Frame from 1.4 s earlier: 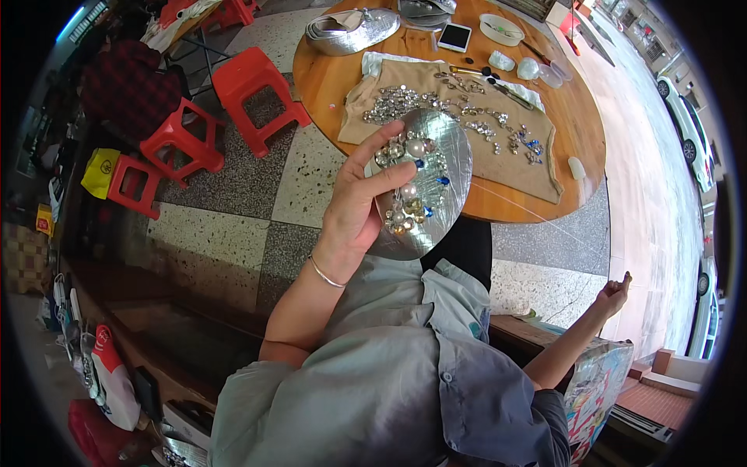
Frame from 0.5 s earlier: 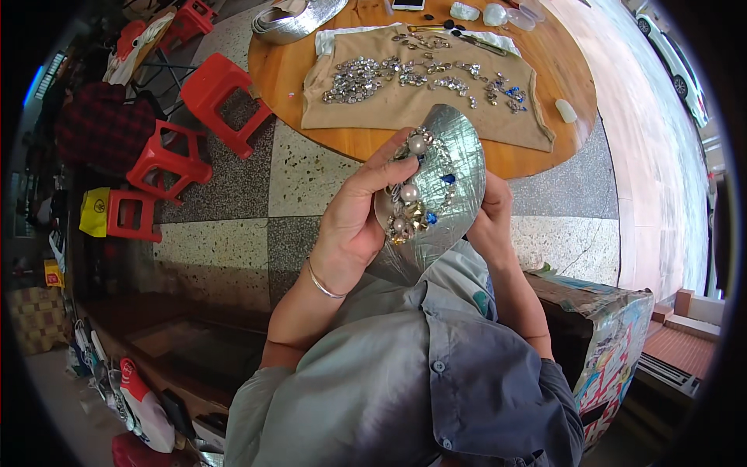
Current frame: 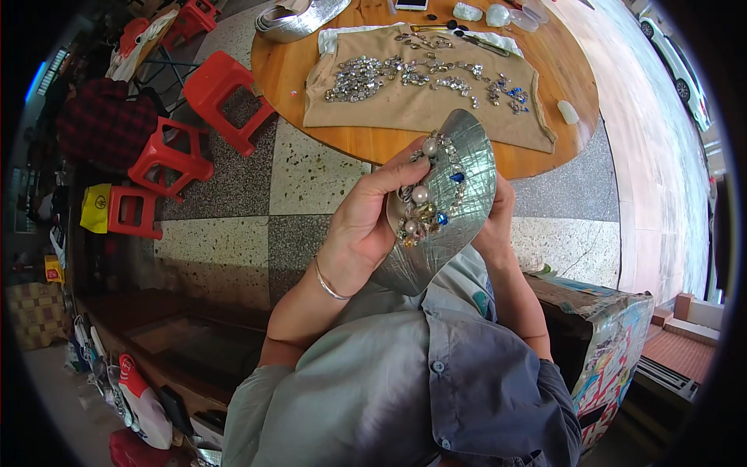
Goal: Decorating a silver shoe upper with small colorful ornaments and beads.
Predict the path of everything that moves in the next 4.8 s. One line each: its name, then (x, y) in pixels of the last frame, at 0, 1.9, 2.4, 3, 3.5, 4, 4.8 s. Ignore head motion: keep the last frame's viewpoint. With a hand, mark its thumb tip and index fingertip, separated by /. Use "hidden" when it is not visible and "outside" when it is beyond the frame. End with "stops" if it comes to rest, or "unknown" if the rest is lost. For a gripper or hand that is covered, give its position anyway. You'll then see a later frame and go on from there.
beaded silver shoe upper: (440, 198) (240, 172) (84, 297) (201, 134) (443, 136) (454, 143) (461, 130)
needle with white thread: hidden (710, 184) (672, 344) (635, 150) (445, 112) (462, 118) (468, 112)
left hand: (422, 163)/(433, 139) (226, 158)/(209, 133) (80, 263)/(71, 263) (174, 125)/(156, 113) (426, 105)/(410, 86) (437, 109)/(426, 93) (451, 109)/(424, 83)
right hand: (449, 190)/(447, 163) (701, 200)/(703, 192) (674, 354)/(670, 355) (642, 178)/(639, 158) (463, 130)/(463, 111) (476, 133)/(475, 119) (481, 129)/(484, 116)

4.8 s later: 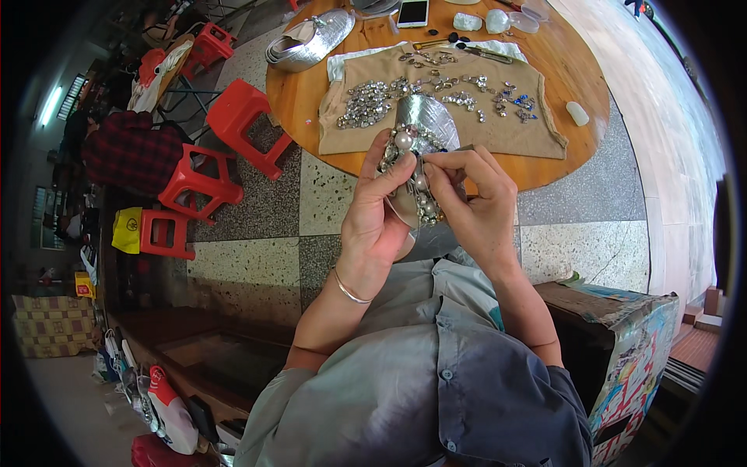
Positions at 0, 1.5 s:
beaded silver shoe upper: (424, 173) (302, 212)
needle with white thread: (423, 159) (540, 154)
left hand: (407, 158)/(391, 132) (378, 226)/(365, 191)
right hand: (436, 172)/(437, 160) (548, 171)/(544, 152)

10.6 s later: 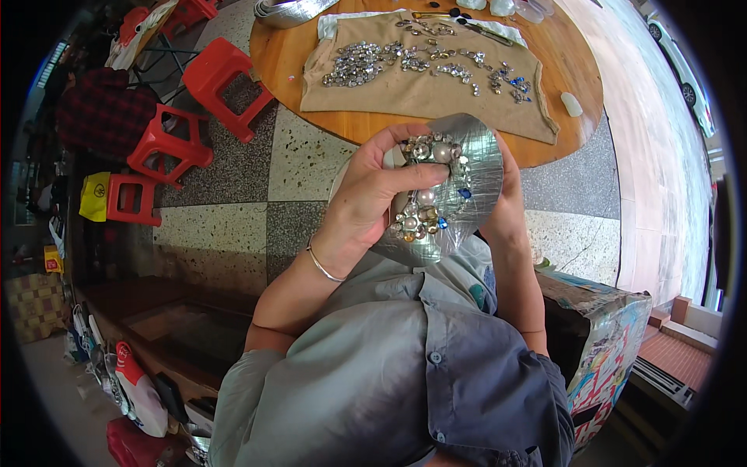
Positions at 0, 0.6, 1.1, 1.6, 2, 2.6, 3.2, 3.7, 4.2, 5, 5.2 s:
beaded silver shoe upper: (441, 190) (408, 162) (76, 244) (195, 146) (358, 56) (378, 30) (361, 77) (363, 107) (341, 109) (368, 111) (377, 113)
needle with white thread: hidden (434, 150) (697, 331) (684, 172) (456, 33) (429, 14) (393, 75) (386, 98) (387, 110) (427, 99) (437, 119)
small blue rhinestone: hidden hidden hidden hidden hidden hidden (388, 74) (380, 96) (381, 106) (395, 107) (398, 107)
left hand: (439, 170)/(426, 128) (430, 154)/(406, 116) (77, 202)/(67, 211) (191, 127)/(180, 115) (340, 53)/(334, 45) (372, 31)/(377, 28) (363, 72)/(374, 70) (368, 100)/(381, 101) (372, 112)/(377, 112) (382, 110)/(379, 106) (389, 102)/(365, 93)
right hand: (460, 165)/(456, 139) (461, 152)/(454, 138) (691, 308)/(697, 299) (689, 206)/(692, 193) (460, 34)/(462, 33) (428, 18)/(426, 12) (403, 81)/(401, 65) (408, 113)/(399, 95) (408, 121)/(401, 109) (430, 109)/(424, 97) (450, 120)/(442, 114)

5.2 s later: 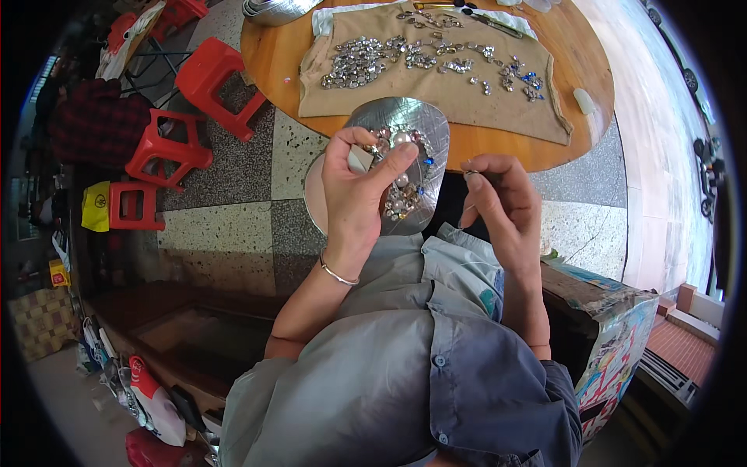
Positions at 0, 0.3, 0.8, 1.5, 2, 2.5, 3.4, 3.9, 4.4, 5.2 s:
beaded silver shoe upper: (394, 163) (415, 162) (446, 160) (447, 162) (463, 157) (471, 153) (515, 115) (123, 163) (77, 147) (374, 142)
needle with white thread: (467, 173) (489, 169) (508, 159) (485, 160) (486, 158) (494, 156) (649, 197) (681, 212) hidden (587, 83)
small blue rhinestone: (418, 149) (422, 146) (436, 149) (454, 152) (468, 154) (477, 152) hidden hidden (193, 224) (383, 163)
left hand: (410, 150)/(379, 135) (434, 155)/(388, 131) (458, 157)/(415, 131) (461, 161)/(422, 137) (473, 161)/(431, 139) (483, 159)/(439, 137) (520, 191)/(516, 144) (169, 209)/(104, 204) (252, 240)/(95, 215) (357, 181)/(304, 120)
right hand: (482, 176)/(473, 165) (495, 170)/(490, 169) (514, 166)/(511, 164) (494, 171)/(497, 164) (493, 176)/(498, 164) (501, 172)/(506, 160) (565, 171)/(551, 160) (673, 238)/(683, 219) unknown

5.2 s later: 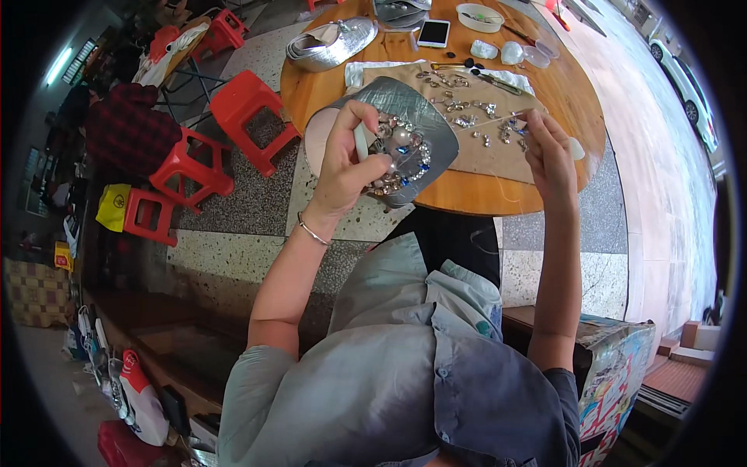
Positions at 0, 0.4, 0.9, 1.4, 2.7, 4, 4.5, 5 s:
beaded silver shoe upper: (399, 140) (394, 145) (400, 148) (342, 183) (398, 191) (406, 214) (396, 205) (118, 218)
needle with white thread: (522, 113) (526, 137) (532, 147) (604, 170) (478, 181) hidden (416, 192) (703, 265)
small blue rhinestone: (403, 149) (400, 154) (370, 167) (342, 181) hidden hidden hidden hidden
left hand: (391, 157)/(369, 127) (410, 166)/(375, 133) (419, 162)/(376, 137) (300, 173)/(322, 161) (394, 182)/(373, 163) (404, 193)/(385, 183) (409, 193)/(380, 181) (128, 195)/(117, 196)
right hand: (534, 114)/(518, 117) (543, 136)/(526, 137) (546, 146)/(529, 147) (609, 172)/(605, 168) (485, 186)/(477, 182) (419, 205)/(425, 180) (435, 198)/(429, 190) (695, 259)/(695, 245)

